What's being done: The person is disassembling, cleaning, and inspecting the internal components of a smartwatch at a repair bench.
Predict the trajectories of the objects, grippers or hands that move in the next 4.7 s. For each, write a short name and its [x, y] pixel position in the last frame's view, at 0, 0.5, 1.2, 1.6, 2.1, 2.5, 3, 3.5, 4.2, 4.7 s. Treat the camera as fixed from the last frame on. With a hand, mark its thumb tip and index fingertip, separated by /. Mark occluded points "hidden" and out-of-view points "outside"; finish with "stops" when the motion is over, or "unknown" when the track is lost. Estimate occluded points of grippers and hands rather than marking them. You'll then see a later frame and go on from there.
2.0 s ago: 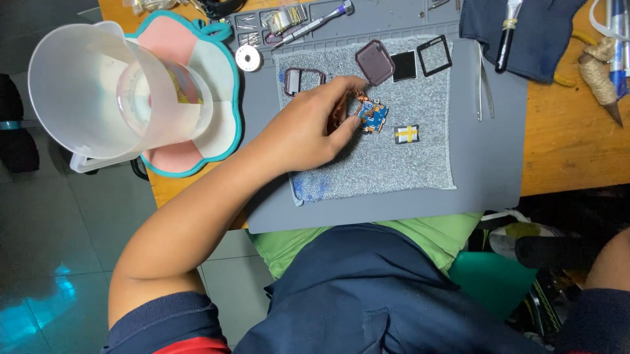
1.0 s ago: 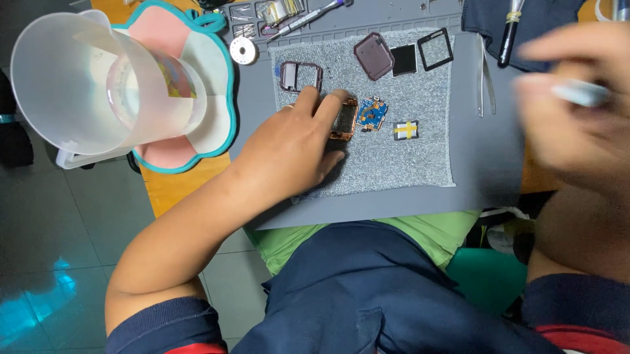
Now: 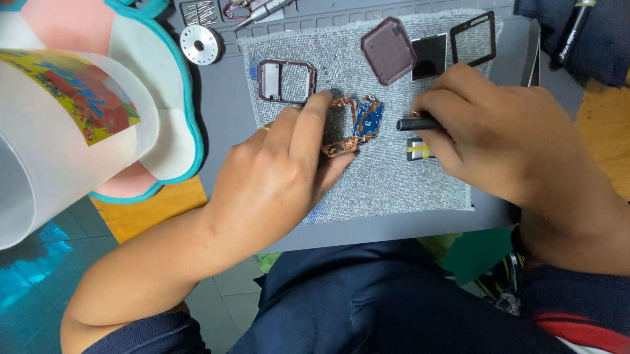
copper watch frame: [342, 128] [365, 134] [367, 124] [365, 128] [360, 124] [359, 125] [357, 128] [328, 143] stops
dark gray precision screwdriver: [421, 124] [453, 148] [480, 203] [481, 206] [449, 238] [452, 236] [464, 232] [436, 199] [420, 195] [421, 193]
left hand: [352, 152]/[327, 95] [371, 167]/[366, 105] [369, 160]/[361, 94] [375, 163]/[354, 98] [370, 155]/[345, 93] [367, 153]/[345, 94] [373, 160]/[346, 98] [343, 166]/[324, 120] [345, 166]/[319, 127] [344, 168]/[318, 128]
right hand: [425, 133]/[425, 108] [439, 120]/[432, 129] [480, 249]/[449, 187] [416, 207]/[419, 177] [392, 213]/[403, 181] [392, 213]/[400, 181] [396, 208]/[404, 184] [373, 196]/[369, 165] [356, 186]/[356, 172] [358, 186]/[357, 173]

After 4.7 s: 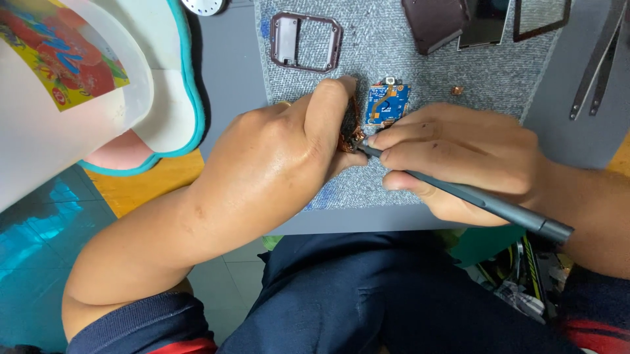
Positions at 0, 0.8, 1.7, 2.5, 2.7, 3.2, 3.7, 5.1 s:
copper watch frame: [351, 125] [351, 125] [352, 125] [355, 126] [356, 126] [355, 127] [356, 127] [408, 151]
dark gray precision screwdriver: [465, 194] [465, 193] [466, 189] [463, 191] [465, 192] [466, 188] [465, 193] [536, 107]
left hand: [366, 154]/[340, 103] [369, 153]/[340, 102] [368, 153]/[341, 100] [367, 154]/[345, 101] [365, 149]/[343, 102] [367, 150]/[345, 102] [366, 148]/[342, 105] [413, 204]/[438, 89]
right hand: [384, 179]/[385, 163] [386, 181]/[387, 165] [389, 176]/[386, 162] [383, 176]/[385, 163] [391, 176]/[387, 161] [386, 176]/[387, 161] [390, 181]/[391, 161] [442, 149]/[484, 97]

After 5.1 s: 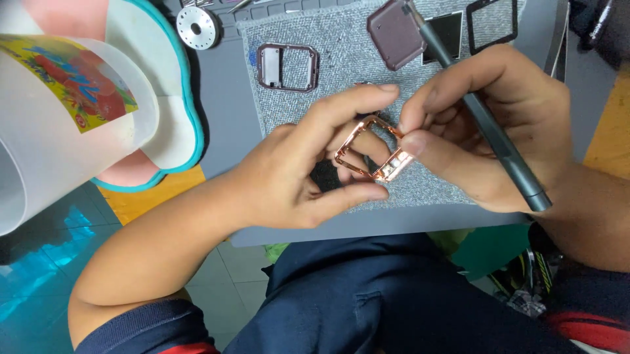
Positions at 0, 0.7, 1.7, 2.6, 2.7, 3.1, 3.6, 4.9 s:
copper watch frame: [374, 149] [350, 152] [351, 152] [355, 145] [355, 145] [355, 147] [356, 156] [353, 156]
dark gray precision screwdriver: [476, 106] [505, 213] [500, 213] [506, 204] [506, 204] [507, 205] [510, 191] [537, 210]
left hand: [382, 196]/[387, 95] [376, 192]/[351, 125] [373, 190]/[353, 127] [380, 178]/[359, 124] [383, 179]/[357, 124] [381, 179]/[359, 120] [377, 177]/[366, 133] [382, 182]/[366, 128]
right hand: [406, 147]/[433, 100] [465, 221]/[449, 200] [459, 214]/[442, 185] [458, 186]/[422, 166] [450, 195]/[433, 168] [456, 198]/[435, 163] [468, 183]/[434, 169] [465, 191]/[426, 181]

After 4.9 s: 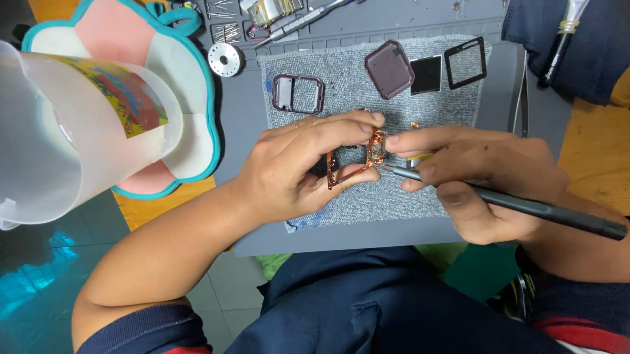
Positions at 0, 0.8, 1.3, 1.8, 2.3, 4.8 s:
copper watch frame: [356, 159] [355, 156] [351, 148] [350, 151] [350, 149] [425, 110]
dark gray precision screwdriver: [502, 200] [481, 218] [473, 217] [475, 221] [468, 218] [513, 124]
left hand: [379, 182]/[367, 135] [379, 187]/[362, 127] [374, 187]/[353, 122] [375, 191]/[354, 126] [375, 189]/[353, 123] outside
right hand: [446, 186]/[416, 182] [426, 194]/[410, 165] [428, 208]/[421, 179] [427, 200]/[419, 189] [424, 210]/[413, 186] [461, 100]/[483, 90]

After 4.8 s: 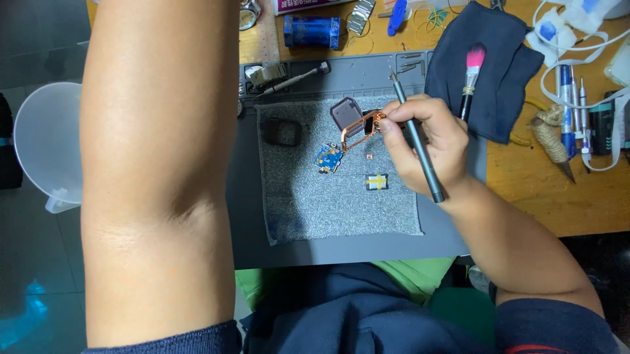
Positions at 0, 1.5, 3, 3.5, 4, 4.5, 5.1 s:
copper watch frame: [362, 130] [377, 133] [331, 153] [331, 153] [331, 157] stops
dark gray precision screwdriver: [416, 138] [435, 136] [418, 159] [420, 158] [415, 168] [416, 153] [414, 160]
right hand: [384, 123]/[395, 116] [397, 120]/[412, 114] [397, 165]/[391, 152] [399, 163]/[393, 153] [390, 170]/[384, 160] [397, 160]/[384, 155] [395, 168]/[383, 158]

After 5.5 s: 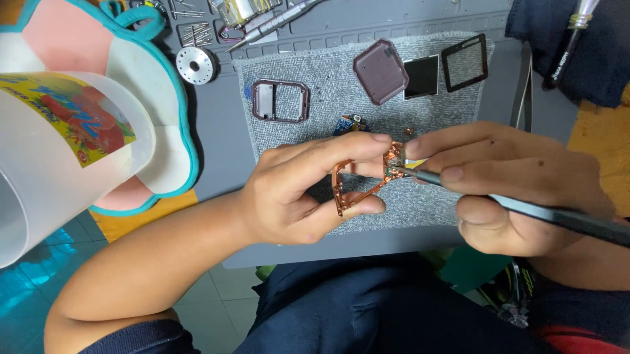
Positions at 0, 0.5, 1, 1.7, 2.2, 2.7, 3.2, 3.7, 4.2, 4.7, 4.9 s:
copper watch frame: [367, 178] [369, 172] [366, 186] [367, 194] [364, 187] [367, 190] [369, 194] [368, 192] [367, 192] [367, 186] [372, 191]
dark gray precision screwdriver: [512, 204] [508, 232] [513, 230] [570, 257] [549, 254] [533, 258] [530, 240] [521, 240] [520, 232] [544, 197] [498, 172]
left hand: [378, 208]/[377, 141] [378, 207]/[375, 141] [378, 218]/[378, 150] [376, 224]/[376, 162] [375, 217]/[372, 152] [378, 213]/[377, 155] [385, 221]/[381, 160] [384, 219]/[379, 159] [383, 220]/[379, 158] [381, 210]/[382, 160] [384, 211]/[388, 171]
right hand: [458, 208]/[446, 177] [440, 201]/[437, 181] [457, 215]/[447, 190] [466, 242]/[441, 209] [454, 229]/[437, 198] [438, 227]/[426, 194] [453, 218]/[438, 191] [439, 211]/[434, 187] [458, 222]/[446, 189] [514, 195]/[474, 150] [419, 174]/[442, 140]

